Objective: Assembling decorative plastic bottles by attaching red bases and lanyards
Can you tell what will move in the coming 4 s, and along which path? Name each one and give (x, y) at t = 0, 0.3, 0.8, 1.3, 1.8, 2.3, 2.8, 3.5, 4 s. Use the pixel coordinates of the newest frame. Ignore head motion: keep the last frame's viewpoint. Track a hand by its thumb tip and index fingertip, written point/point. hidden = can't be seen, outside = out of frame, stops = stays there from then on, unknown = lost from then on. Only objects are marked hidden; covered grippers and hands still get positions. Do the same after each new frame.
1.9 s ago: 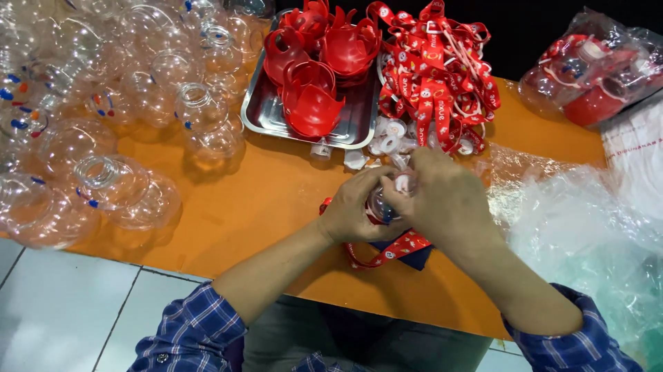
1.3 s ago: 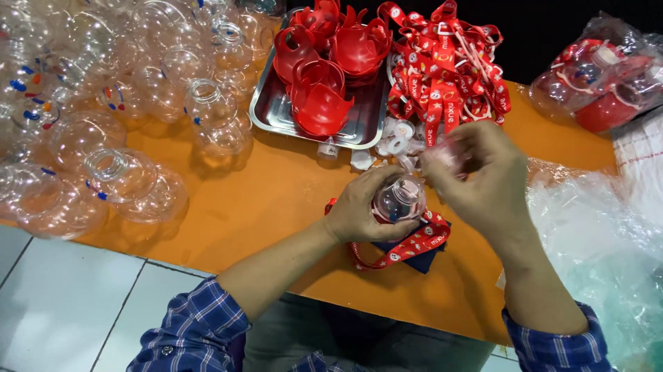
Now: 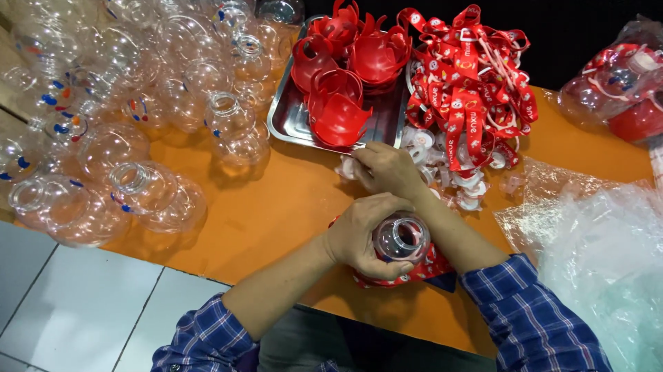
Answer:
clear plastic bottle with red base and lanyard: (401, 239) (404, 235) (414, 219) (421, 211) (422, 214) (423, 211) (424, 215) (418, 216) (425, 215)
white bottle cap: (355, 151) (397, 162) (441, 187) (448, 200) stops
left hand: (412, 270)/(415, 213) (420, 264)/(417, 207) (428, 246)/(423, 198) (442, 235)/(437, 185) (440, 233)/(443, 181) (435, 234)/(437, 183) (441, 234)/(438, 187) (435, 236)/(438, 184) (435, 239)/(436, 186)
right hand: (352, 164)/(357, 160) (380, 166)/(387, 159) (437, 203)/(445, 165) (452, 213)/(442, 197) (451, 230)/(426, 179) (427, 230)/(431, 162) (440, 201)/(448, 189) (428, 219)/(426, 176) (420, 230)/(464, 154)

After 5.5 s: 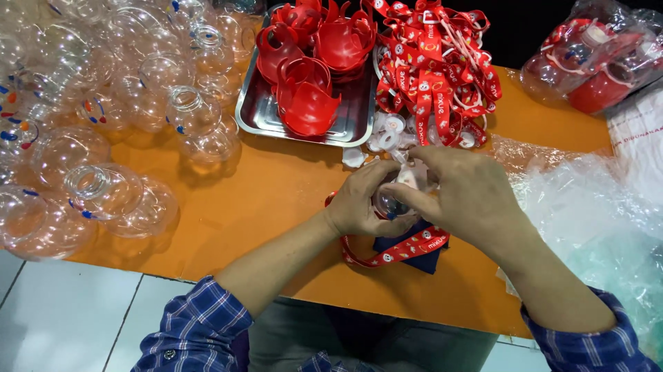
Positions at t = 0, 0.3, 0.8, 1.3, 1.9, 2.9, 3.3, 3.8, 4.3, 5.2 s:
clear plastic bottle with red base and lanyard: (392, 202) (392, 200) (393, 195) (364, 181) (365, 182) stops
white bottle cap: (410, 178) (412, 183) (425, 154) (412, 169) (412, 169) (412, 169) (412, 169) hidden hidden hidden
white bottle cap: hidden hidden hidden hidden hidden hidden hidden (419, 147) (400, 172) (406, 224)
left hand: (411, 219)/(402, 168) (411, 219)/(405, 170) (406, 215)/(399, 170) (375, 202)/(373, 155) (377, 203)/(374, 156) (379, 202)/(373, 155) (380, 204)/(375, 158) (383, 207)/(378, 161) stops
right hand: (388, 195)/(406, 147) (397, 198)/(397, 145) (414, 169)/(412, 132) (421, 175)/(416, 144) (385, 150)/(392, 127) (402, 143)/(405, 131) (393, 139)/(396, 135) (432, 144)/(423, 141) (381, 175)/(385, 126) (391, 244)/(404, 210)

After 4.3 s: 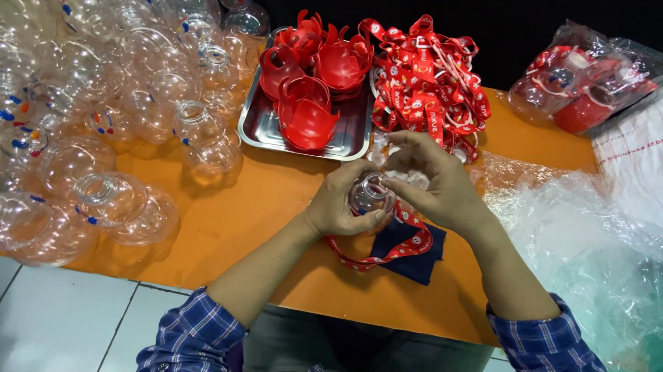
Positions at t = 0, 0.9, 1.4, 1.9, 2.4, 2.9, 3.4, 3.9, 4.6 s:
white bottle cap: (400, 181) (404, 233) (387, 193) (386, 189) (388, 192) (388, 193) stops
left hand: (384, 216)/(379, 173) (385, 216)/(378, 173) (391, 224)/(385, 178) (388, 226)/(386, 177) (389, 223)/(388, 173) (387, 223)/(390, 175) (387, 223)/(389, 174) (390, 224)/(387, 179) (393, 228)/(387, 179)
right hand: (381, 184)/(385, 138) (390, 252)/(403, 219) (386, 209)/(373, 177) (376, 207)/(386, 177) (386, 212)/(382, 178) (381, 216)/(372, 168) (380, 217)/(371, 169) (386, 222)/(376, 168) (377, 223)/(376, 175)

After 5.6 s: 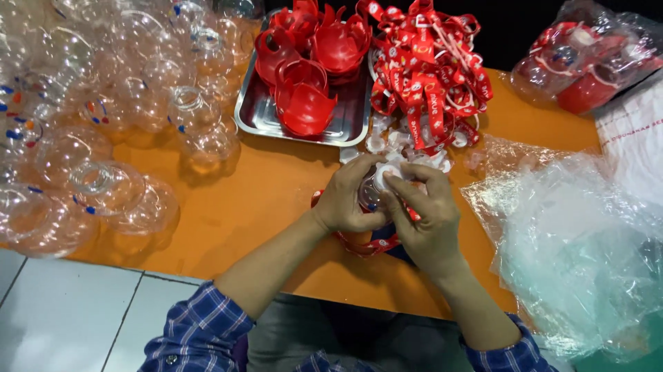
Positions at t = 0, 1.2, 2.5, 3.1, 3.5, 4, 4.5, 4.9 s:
clear plastic bottle with red base and lanyard: (374, 192) (373, 193) (358, 186) (360, 185) (373, 185) (369, 184) stops
white bottle cap: (388, 177) (387, 176) (376, 163) hidden hidden hidden hidden hidden
white bottle cap with red dot: hidden hidden hidden (389, 152) (391, 171) (387, 176) (386, 171) (381, 169)
left hand: (391, 212)/(388, 161) (389, 211)/(387, 163) (372, 202)/(371, 168) (375, 200)/(372, 165) (395, 203)/(389, 158) (393, 204)/(384, 160) (394, 204)/(386, 161) (393, 199)/(380, 157)
right hand: (385, 192)/(386, 174) (383, 188)/(388, 169) (381, 164)/(389, 153) (390, 172)/(394, 169) (397, 188)/(401, 182) (373, 192)/(396, 168) (370, 184)/(395, 157) (378, 188)/(381, 147)

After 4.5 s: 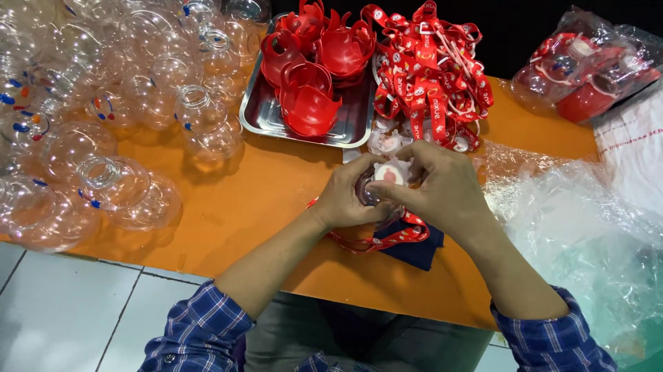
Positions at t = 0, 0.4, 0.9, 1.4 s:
right hand: (374, 188)/(398, 162) (382, 192)/(385, 152) (377, 192)/(389, 163) (392, 206)/(408, 150)

